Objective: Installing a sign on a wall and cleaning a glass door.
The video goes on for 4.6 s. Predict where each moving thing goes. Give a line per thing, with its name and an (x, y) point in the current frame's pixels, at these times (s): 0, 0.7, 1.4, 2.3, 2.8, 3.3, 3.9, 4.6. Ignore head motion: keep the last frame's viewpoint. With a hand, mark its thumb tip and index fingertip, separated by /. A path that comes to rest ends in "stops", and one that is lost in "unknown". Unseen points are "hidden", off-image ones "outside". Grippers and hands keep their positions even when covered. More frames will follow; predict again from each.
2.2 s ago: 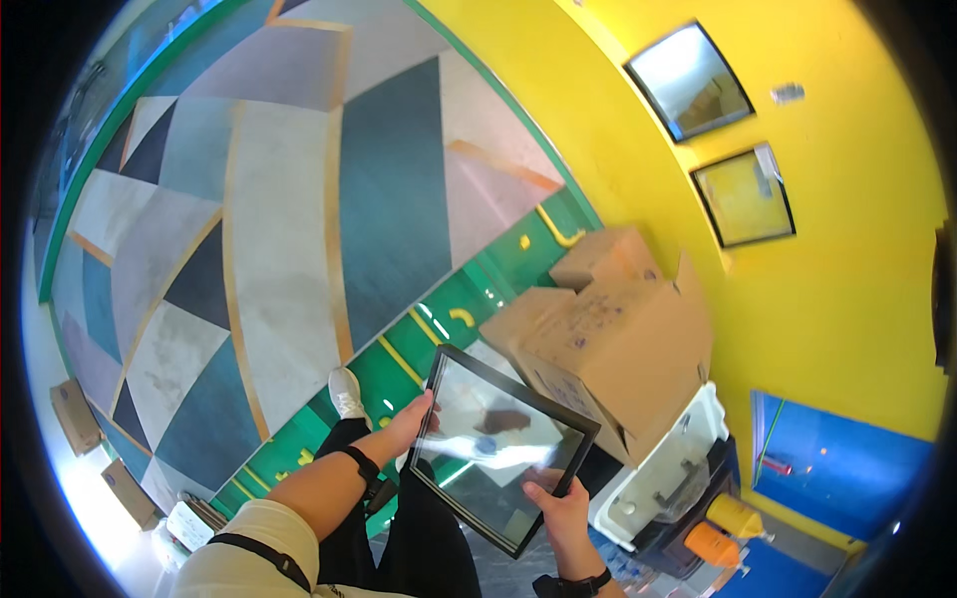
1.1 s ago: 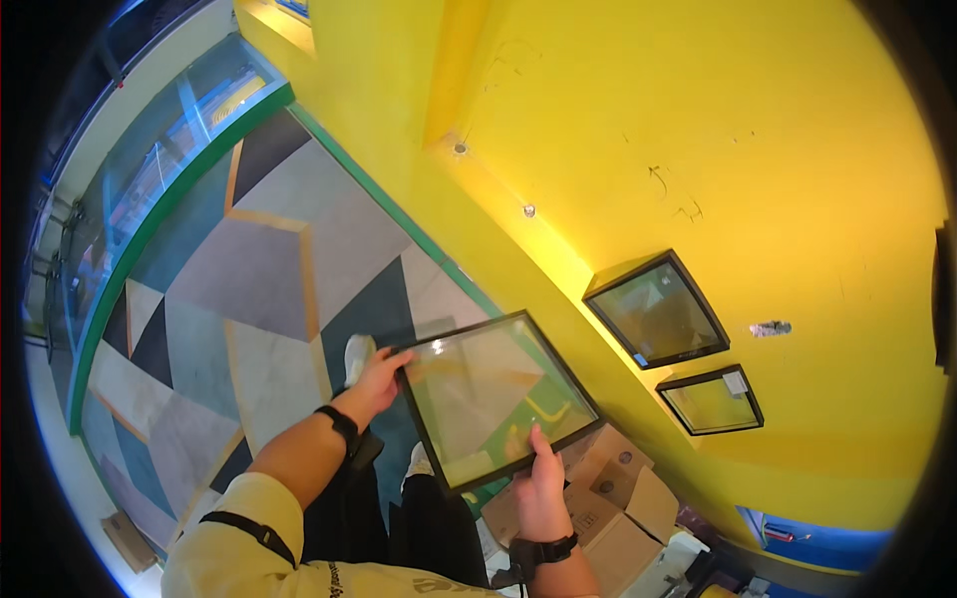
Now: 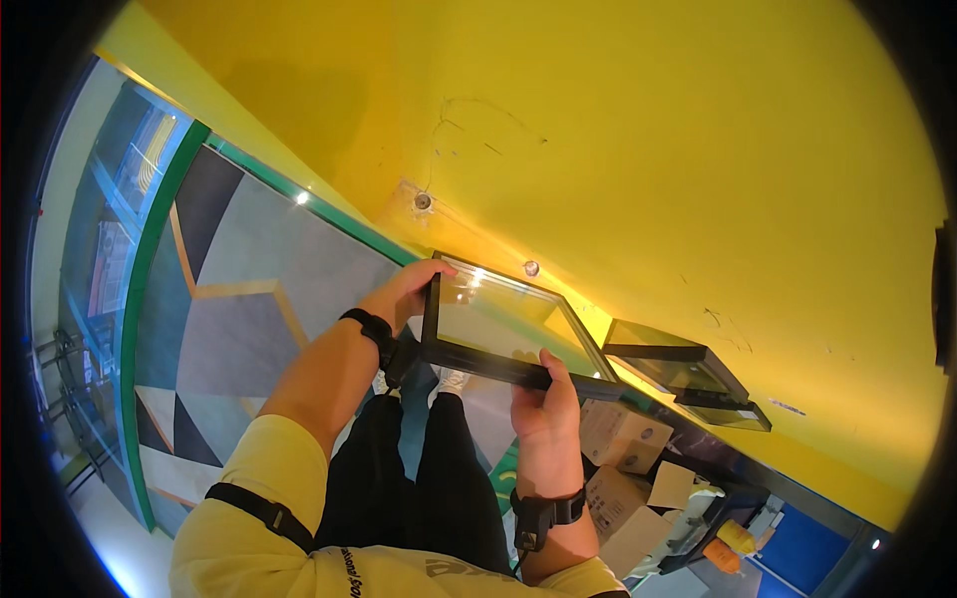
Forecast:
black-framed glass panel: (508, 326) (511, 310) (532, 293) (541, 262) (543, 261) (530, 259) stops
left hand: (455, 269)/(459, 272) (456, 306)/(467, 266) (450, 280)/(464, 247) (467, 245)/(471, 216) (469, 236)/(466, 201) (445, 351)/(457, 340) (483, 436)/(491, 442) (548, 552)/(556, 554)
right hand: (545, 352)/(546, 348) (554, 323)/(553, 311) (582, 326)/(592, 308) (584, 309)/(592, 302) (581, 310)/(593, 303) (634, 423)/(612, 390) (564, 506)/(549, 478) (541, 538)/(546, 548)

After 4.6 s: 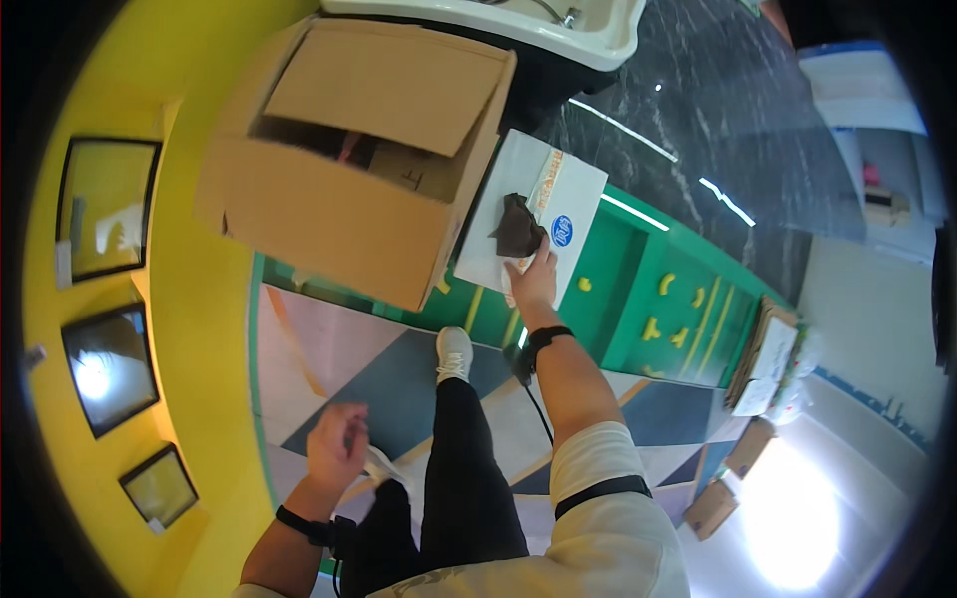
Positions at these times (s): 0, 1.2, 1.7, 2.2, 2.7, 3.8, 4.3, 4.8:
brown cleaning cloth: (517, 229) hidden outside outside outside outside outside outside
left hand: (357, 426)/(364, 410) (185, 567)/(152, 557) unknown
right hand: (511, 266)/(547, 241) (238, 563)/(201, 567) outside outside outside outside outside outside

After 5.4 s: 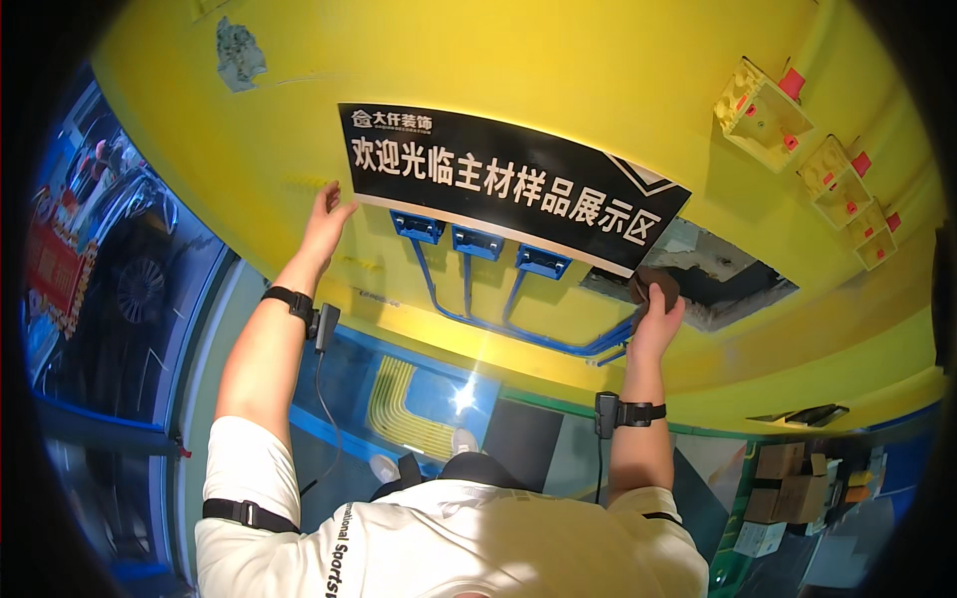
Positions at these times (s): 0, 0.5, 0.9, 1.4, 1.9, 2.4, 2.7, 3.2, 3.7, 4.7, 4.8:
brown cleaning cloth: (653, 287) (662, 308) (640, 344) (612, 263) (485, 246) (472, 213) (572, 227) (595, 280) (428, 238) (454, 233) (481, 244)
black welcome sign with white Chinese lettering: (508, 182) (505, 179) (408, 237) (404, 217) (426, 204) (428, 198) (430, 202) (444, 251) (450, 255) (454, 263) (458, 262)
left hand: (352, 201)/(336, 185) (348, 171)/(355, 160) (288, 237)/(304, 205) (300, 248)/(307, 216) (295, 243)/(300, 215) (299, 240)/(304, 213) (294, 234)/(298, 206) (317, 257)/(330, 231) (326, 254)/(339, 235) (350, 258)/(363, 248) (351, 256)/(364, 247)
right hand: (660, 283)/(665, 283) (661, 294)/(671, 290) (623, 342)/(653, 340) (596, 262)/(628, 258) (484, 247)/(495, 223) (470, 222)/(480, 198) (570, 225)/(607, 224) (595, 281)/(619, 269) (444, 266)/(425, 231) (457, 256)/(449, 219) (489, 257)/(489, 220)

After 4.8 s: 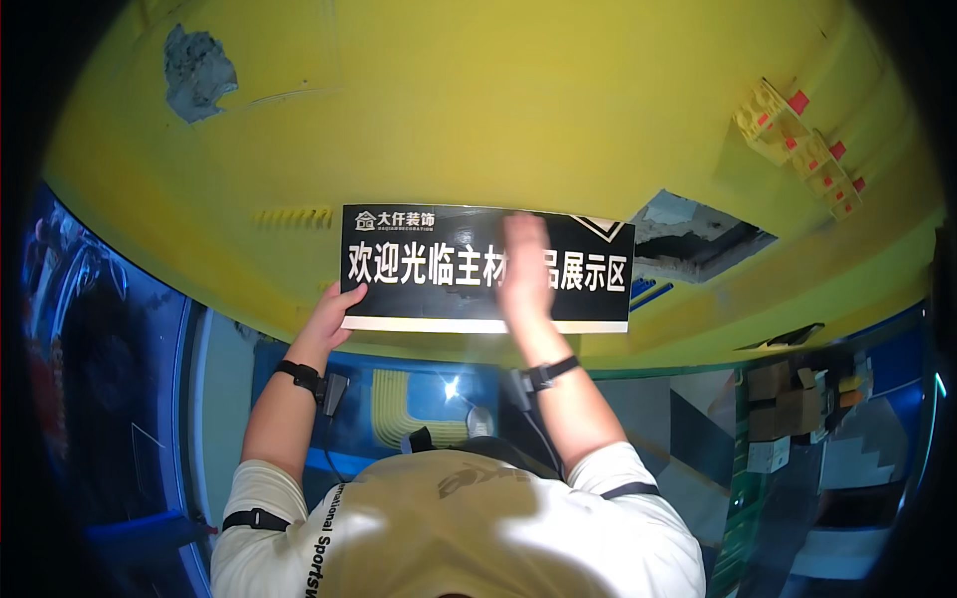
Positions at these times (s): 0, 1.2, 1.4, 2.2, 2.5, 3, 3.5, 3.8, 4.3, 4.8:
brown cleaning cloth: (508, 247) (524, 219) (504, 220) (356, 282) (378, 298) (616, 279) (361, 308) (397, 359) (655, 387) (520, 290)
left hand: (366, 284)/(374, 271) (368, 260)/(391, 261) (370, 260)/(391, 261) (344, 247)/(387, 247) (362, 248)/(394, 251) (365, 247)/(388, 243) (357, 255)/(387, 255) (354, 256)/(387, 255) (351, 254)/(376, 250) (357, 255)/(378, 250)
right hand: (517, 258)/(513, 222) (525, 247)/(525, 208) (503, 248)/(503, 209) (370, 275)/(350, 254) (400, 312)/(376, 291) (608, 293)/(621, 269) (385, 343)/(354, 306) (420, 383)/(397, 367) (653, 383)/(662, 370) (517, 311)/(521, 281)

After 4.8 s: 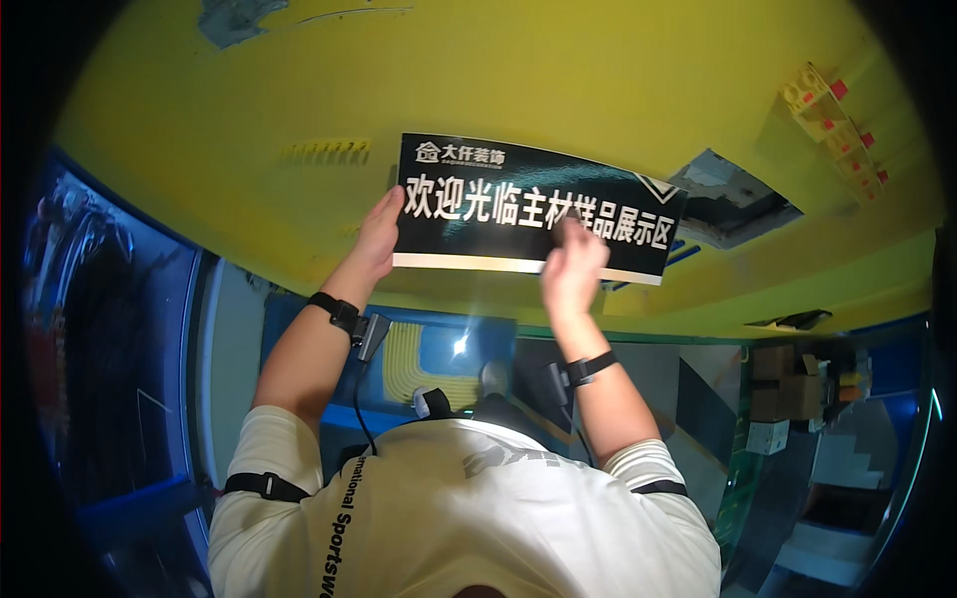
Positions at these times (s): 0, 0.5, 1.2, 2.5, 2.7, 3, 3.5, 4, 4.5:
brown cleaning cloth: (565, 232) (432, 263) (446, 210) (721, 279) (727, 268) (723, 235) (713, 209) (629, 190) (666, 209)
black welcome sign with white Chinese lettering: (538, 209) (540, 203) (540, 213) (563, 244) (567, 231) (590, 170) (578, 134) (273, 299) (263, 329)
left hand: (397, 188)/(417, 186) (401, 191)/(423, 186) (403, 195)/(415, 191) (367, 210)/(380, 194) (378, 192)/(390, 176) (403, 143)/(405, 131) (372, 108)/(359, 106) (114, 365)/(107, 349) (140, 402)/(136, 391)
right hand: (560, 253)/(568, 222) (437, 287)/(416, 258) (464, 223)/(452, 191) (707, 283)/(722, 272) (724, 270)/(736, 261) (733, 230)/(749, 219) (715, 196)/(730, 190) (639, 204)/(634, 181) (666, 201)/(666, 185)

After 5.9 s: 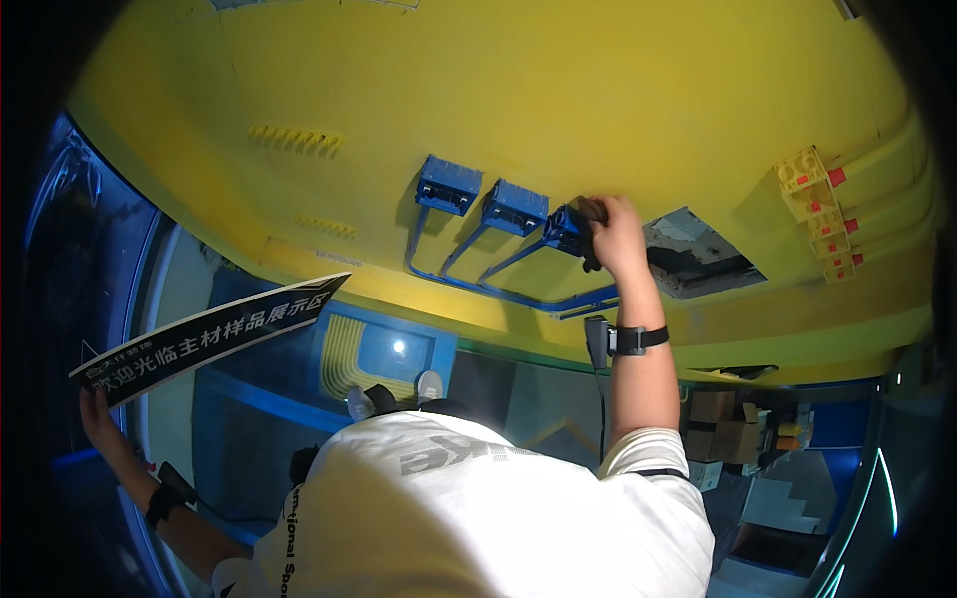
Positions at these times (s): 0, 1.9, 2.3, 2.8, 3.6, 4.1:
brown cleaning cloth: (588, 224) (548, 221) (515, 208) (510, 208) (455, 185) (425, 186)
black welcome sign with white Chinese lettering: (209, 335) (217, 345) (215, 349) (212, 355) (207, 363) (208, 365)
left hand: (96, 389)/(88, 376) (109, 404)/(102, 391) (108, 406)/(103, 395) (112, 419)/(103, 406) stops
right hand: (594, 226)/(586, 206) (542, 204)/(542, 199) (523, 197)/(517, 186) (518, 198)/(518, 184) (463, 176)/(460, 166) (428, 180)/(438, 163)

